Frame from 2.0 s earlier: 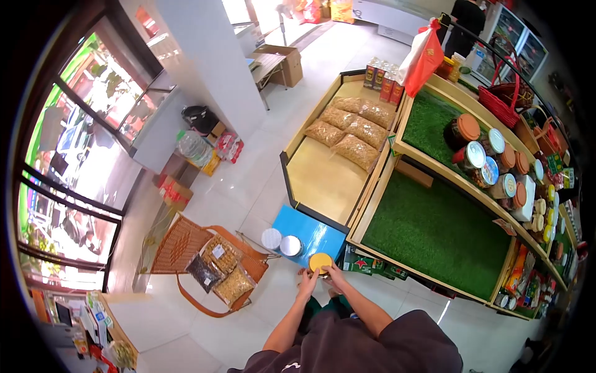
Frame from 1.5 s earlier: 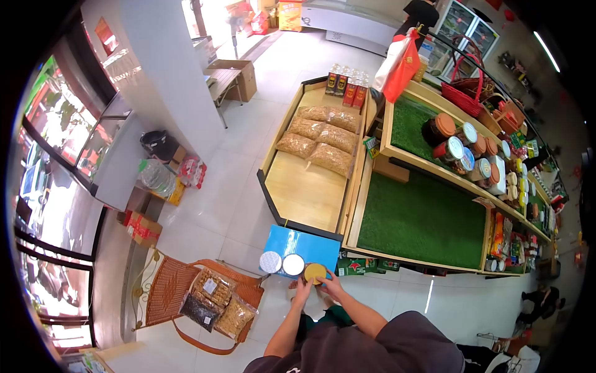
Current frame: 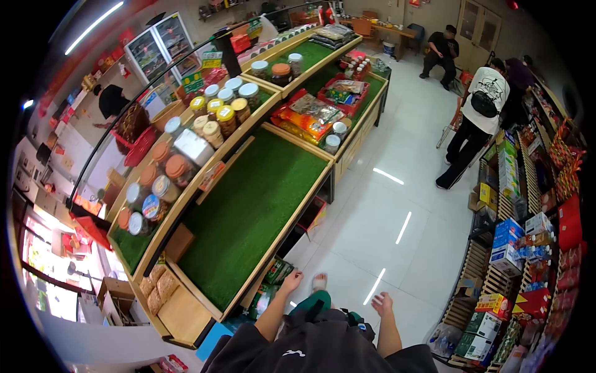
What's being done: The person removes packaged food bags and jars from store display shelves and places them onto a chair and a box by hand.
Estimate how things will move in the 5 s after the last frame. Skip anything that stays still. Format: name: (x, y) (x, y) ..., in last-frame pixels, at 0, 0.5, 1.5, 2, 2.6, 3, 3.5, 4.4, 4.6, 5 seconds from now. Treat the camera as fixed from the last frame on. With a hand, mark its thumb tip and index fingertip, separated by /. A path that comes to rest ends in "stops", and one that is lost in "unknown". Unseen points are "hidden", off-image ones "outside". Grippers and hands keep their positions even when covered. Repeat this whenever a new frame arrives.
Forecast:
clear jar with white lid: (295, 63) (295, 63) (295, 63) (295, 63) (296, 61) (309, 49) (333, 64) (381, 159) (367, 174) (324, 226)
left hand: (302, 275)/(300, 273) (293, 252)/(292, 259) (323, 89)/(317, 88) (306, 67)/(297, 70) (303, 67)/(293, 69) (319, 53)/(311, 49) (341, 60)/(324, 74) (388, 159)/(376, 175) (375, 174)/(365, 191) (331, 228)/(324, 242)
right hand: (383, 292)/(381, 292) (387, 247)/(388, 249) (404, 160)/(404, 164) (344, 82)/(341, 85) (298, 55)/(294, 62) (314, 43)/(304, 50) (332, 56)/(322, 65) (378, 153)/(366, 168) (364, 168)/(355, 184) (318, 216)/(314, 234)

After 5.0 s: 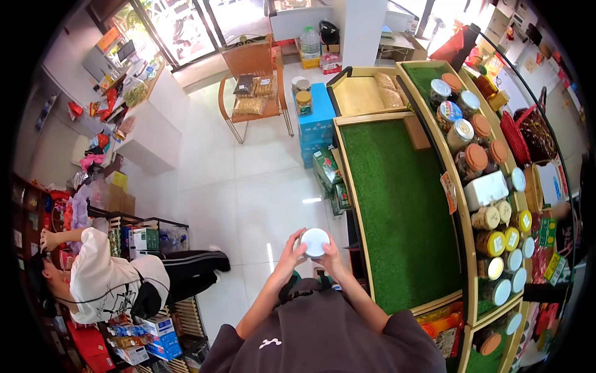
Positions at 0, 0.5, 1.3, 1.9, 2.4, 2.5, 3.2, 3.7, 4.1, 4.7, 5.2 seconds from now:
clear jar with white lid: (315, 243) (310, 173) (303, 93) (317, 63) (317, 75) stops
left hand: (304, 244)/(304, 232) (300, 169)/(304, 167) (297, 87)/(300, 91) (316, 57)/(318, 62) (323, 71)/(319, 77) (323, 72)/(320, 78) (319, 67)/(319, 64) (271, 172)/(279, 180) (305, 197)/(309, 197) (335, 251)/(338, 249) (346, 299)/(352, 291)
right hand: (326, 246)/(320, 234) (318, 169)/(318, 171) (309, 90)/(310, 95) (319, 60)/(325, 70) (320, 70)/(321, 77) (319, 75)/(320, 82) (316, 106)/(320, 111) (252, 222)/(253, 225) (219, 198)/(220, 196) (257, 313)/(259, 311) (259, 320)/(259, 315)

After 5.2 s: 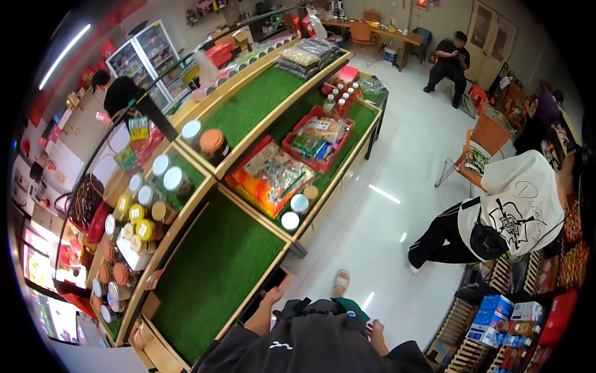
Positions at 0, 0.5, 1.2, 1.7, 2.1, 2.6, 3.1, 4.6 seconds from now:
clear bag of pale seeds: (300, 57) (300, 57) (300, 57) (300, 57) (300, 55) (311, 66) (359, 175) (268, 357)
left hand: (287, 289)/(280, 287) (312, 254)/(308, 255) (355, 130)/(353, 130) (310, 60)/(301, 61) (305, 56)/(300, 62) (322, 62)/(312, 65) (379, 166)/(368, 181) (280, 361)/(271, 370)
right hand: (375, 318)/(373, 320) (406, 240)/(403, 242) (413, 166)/(411, 171) (343, 76)/(340, 74) (320, 58)/(318, 55) (325, 64)/(316, 72) (352, 164)/(348, 173) (264, 360)/(255, 358)

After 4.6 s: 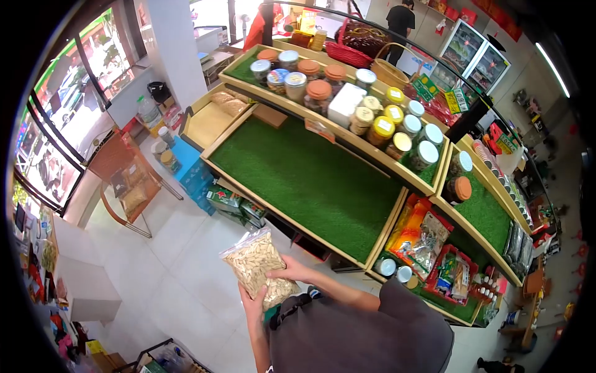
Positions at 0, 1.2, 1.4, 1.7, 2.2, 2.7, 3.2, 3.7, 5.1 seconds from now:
clear bag of pale seeds: (261, 269) (151, 202) (154, 197) (148, 190) (127, 172) (130, 174) (130, 174) hidden hidden
left hand: (265, 288)/(246, 274) (135, 196)/(136, 201) (139, 191)/(139, 196) (133, 186)/(135, 188) (117, 176)/(116, 176) (124, 231)/(125, 235) (145, 183)/(148, 184) (187, 199)/(189, 200) (288, 235)/(286, 235)
right hand: (268, 275)/(263, 260) (144, 190)/(148, 190) (146, 186)/(150, 187) (140, 181)/(144, 181) (129, 168)/(133, 166) (144, 183)/(149, 185) (170, 198)/(175, 202) (191, 256)/(194, 260) (248, 324)/(244, 323)

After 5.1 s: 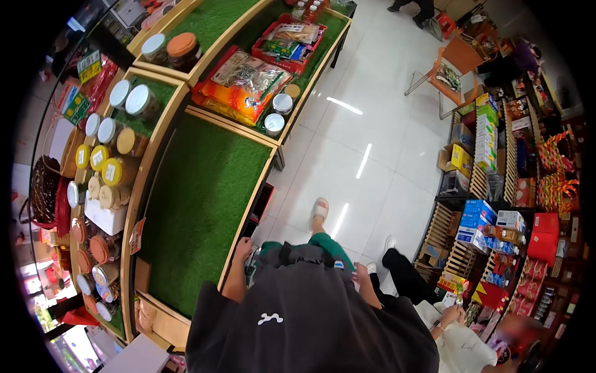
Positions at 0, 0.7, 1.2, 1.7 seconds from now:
left hand: (251, 239)/(252, 240) (291, 172)/(289, 174) (304, 142)/(304, 146) (324, 79)/(320, 82)
right hand: (354, 261)/(354, 263) (388, 193)/(386, 198) (406, 107)/(405, 113) (398, 71)/(397, 77)

